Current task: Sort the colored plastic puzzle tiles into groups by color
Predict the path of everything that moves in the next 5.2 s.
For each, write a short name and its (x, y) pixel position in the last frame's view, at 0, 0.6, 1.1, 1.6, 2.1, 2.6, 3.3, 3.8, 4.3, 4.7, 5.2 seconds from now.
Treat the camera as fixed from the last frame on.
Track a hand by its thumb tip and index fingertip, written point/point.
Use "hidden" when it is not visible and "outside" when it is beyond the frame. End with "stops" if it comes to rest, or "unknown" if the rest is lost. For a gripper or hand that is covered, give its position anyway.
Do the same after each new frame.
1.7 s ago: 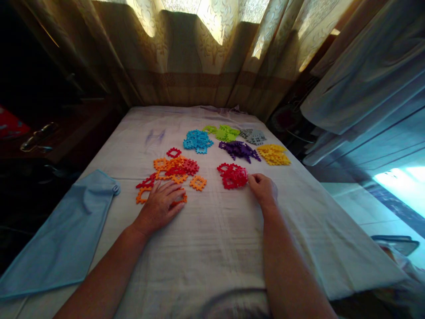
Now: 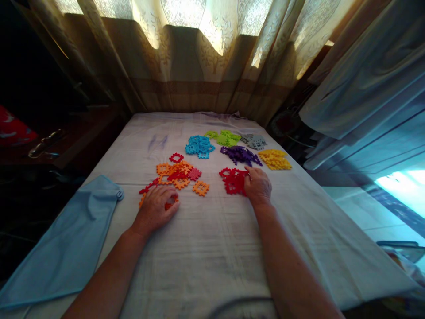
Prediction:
pinkish-red solid tile: (195, 175) (195, 175) (194, 175) (219, 171) (224, 172) hidden hidden hidden hidden hidden hidden
red open puzzle tile: (179, 175) (179, 175) (179, 175) (179, 175) (179, 175) (178, 177) (206, 174) hidden hidden hidden hidden
red open puzzle tile: (148, 188) (148, 188) (148, 188) (148, 188) (148, 188) (148, 188) (148, 188) (148, 188) (149, 188) (151, 186) (177, 170)
left hand: (177, 202)/(177, 198) (177, 202)/(176, 198) (177, 202)/(177, 199) (177, 202)/(176, 198) (177, 201)/(176, 198) (177, 201)/(177, 198) (177, 201)/(176, 199) (145, 189)/(144, 180) (153, 190)/(146, 184) (153, 187)/(147, 186) (177, 169)/(174, 168)
right hand: (248, 175)/(243, 167) (230, 179)/(222, 172) (192, 178)/(195, 174) (221, 176)/(224, 173) (224, 175)/(225, 171) (186, 179)/(184, 177) (216, 175)/(213, 175) (263, 181)/(260, 181) (265, 174)/(261, 174) stops

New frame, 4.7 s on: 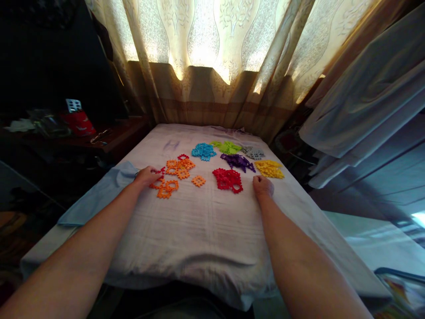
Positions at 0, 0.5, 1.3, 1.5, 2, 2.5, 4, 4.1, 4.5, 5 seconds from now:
red open puzzle tile: (160, 173) (180, 161) (219, 171) hidden hidden hidden hidden hidden hidden hidden
red ring tile: (183, 158) (183, 158) (183, 158) (183, 157) (183, 156) (215, 162) hidden hidden hidden hidden
yellow puzzle tile: hidden hidden hidden hidden hidden hidden (177, 165) (177, 164) (182, 162) (208, 173)
left hand: (162, 175)/(157, 174) (180, 162)/(179, 162) (218, 169)/(215, 170) (191, 155)/(191, 155) (181, 158)/(179, 158) (212, 159)/(211, 159) (178, 168)/(178, 166) (179, 168)/(179, 165) (182, 162)/(181, 165) (206, 171)/(204, 174)
right hand: (256, 178)/(255, 179) (257, 178)/(255, 180) (253, 178)/(251, 179) (252, 178)/(250, 179) (250, 177)/(248, 179) (250, 177)/(248, 179) (249, 177)/(248, 179) (249, 177)/(248, 179) (250, 177)/(248, 178) (225, 172)/(223, 166)

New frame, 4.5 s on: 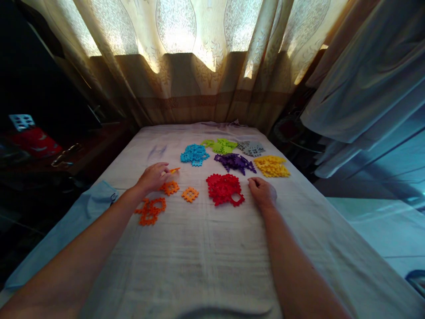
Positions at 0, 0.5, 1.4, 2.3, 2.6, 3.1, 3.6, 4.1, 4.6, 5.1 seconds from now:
yellow puzzle tile: (169, 174) (198, 187) hidden hidden hidden hidden hidden hidden hidden hidden
orange perforated square tile: (190, 194) (190, 194) (190, 194) (190, 194) (190, 194) (190, 194) (190, 194) (190, 194) (191, 212) (217, 206)
orange perforated square tile: (175, 171) (187, 200) stops
left hand: (169, 174)/(168, 176) (196, 187)/(194, 189) (188, 201)/(190, 194) (184, 200)/(186, 193) (184, 200)/(186, 193) (181, 198)/(184, 189) (162, 174)/(162, 168) (180, 191)/(183, 182) (181, 210)/(184, 198) (150, 202)/(149, 194)
right hand: (250, 180)/(248, 181) (219, 184)/(216, 176) unknown

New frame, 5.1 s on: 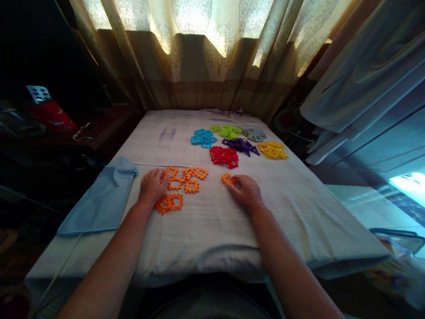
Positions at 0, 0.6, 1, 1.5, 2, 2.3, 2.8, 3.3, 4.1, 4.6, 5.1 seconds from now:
orange perforated square tile: (192, 187) (192, 187) (197, 190) (228, 178) (230, 179) (230, 179) (230, 179) hidden hidden hidden hidden
orange square frame tile: (175, 202) (175, 202) (175, 202) (175, 202) (175, 202) (180, 211) (222, 179) (229, 181) hidden hidden hidden
orange puzzle tile: (163, 206) (178, 203) (177, 203) (177, 203) (177, 203) (177, 203) (177, 203) (177, 203) (179, 200) (238, 173) (238, 177)
left hand: (168, 174)/(165, 169) (172, 169)/(175, 167) (157, 165)/(162, 165) (147, 165)/(154, 167) (149, 165)/(156, 167) (151, 165)/(158, 168) stops
right hand: (228, 183)/(231, 180) (212, 186)/(210, 183) (199, 195)/(199, 188) (230, 179)/(234, 176) (203, 196)/(203, 188) (190, 213)/(190, 200) (223, 181)/(226, 176) (234, 178)/(236, 175) (178, 207)/(186, 200) (236, 175)/(241, 174) (237, 176)/(241, 175)

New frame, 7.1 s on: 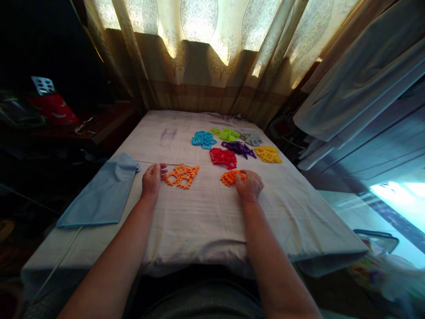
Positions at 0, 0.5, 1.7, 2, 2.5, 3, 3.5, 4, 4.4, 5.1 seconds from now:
orange puzzle tile: (193, 170) (194, 171) (220, 177) stops
orange puzzle tile: (187, 174) (187, 174) (187, 174) (187, 174) (190, 174) (215, 171) (228, 174) hidden hidden hidden
orange square frame tile: (184, 183) (184, 183) (184, 183) (184, 183) (184, 183) (184, 183) (184, 183) (184, 184) (189, 185) (236, 171)
right hand: (238, 175)/(239, 172) (193, 178)/(197, 168) (225, 178)/(223, 179) (211, 180)/(208, 178) (194, 178)/(192, 176) (215, 175)/(214, 174) (221, 176)/(219, 175) (188, 192)/(186, 182) (188, 191)/(188, 191) (235, 174)/(234, 174)

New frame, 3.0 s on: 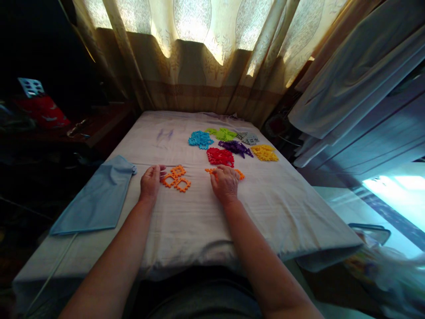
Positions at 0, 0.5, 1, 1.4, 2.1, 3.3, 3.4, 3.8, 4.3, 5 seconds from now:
orange puzzle tile: (212, 171) (225, 174) hidden hidden hidden hidden hidden hidden hidden hidden
orange square frame tile: (182, 185) (182, 185) (182, 185) (186, 186) (233, 171) hidden hidden hidden hidden hidden
orange ring tile: (169, 181) (169, 181) (169, 181) (169, 181) (169, 181) (183, 189) (184, 189) (192, 182) (232, 173) (233, 174)
left hand: (159, 164)/(163, 168) (159, 165)/(162, 168) (159, 165)/(163, 169) (160, 165)/(164, 169) (161, 167)/(163, 169) (167, 165)/(179, 169) stops
right hand: (212, 175)/(212, 174) (218, 177)/(217, 175) (186, 193)/(184, 184) (186, 193)/(185, 192) (233, 174)/(232, 173) (183, 198)/(185, 188) (184, 196)/(185, 188) (194, 188)/(195, 177) (235, 173)/(237, 168) (202, 183)/(198, 179)

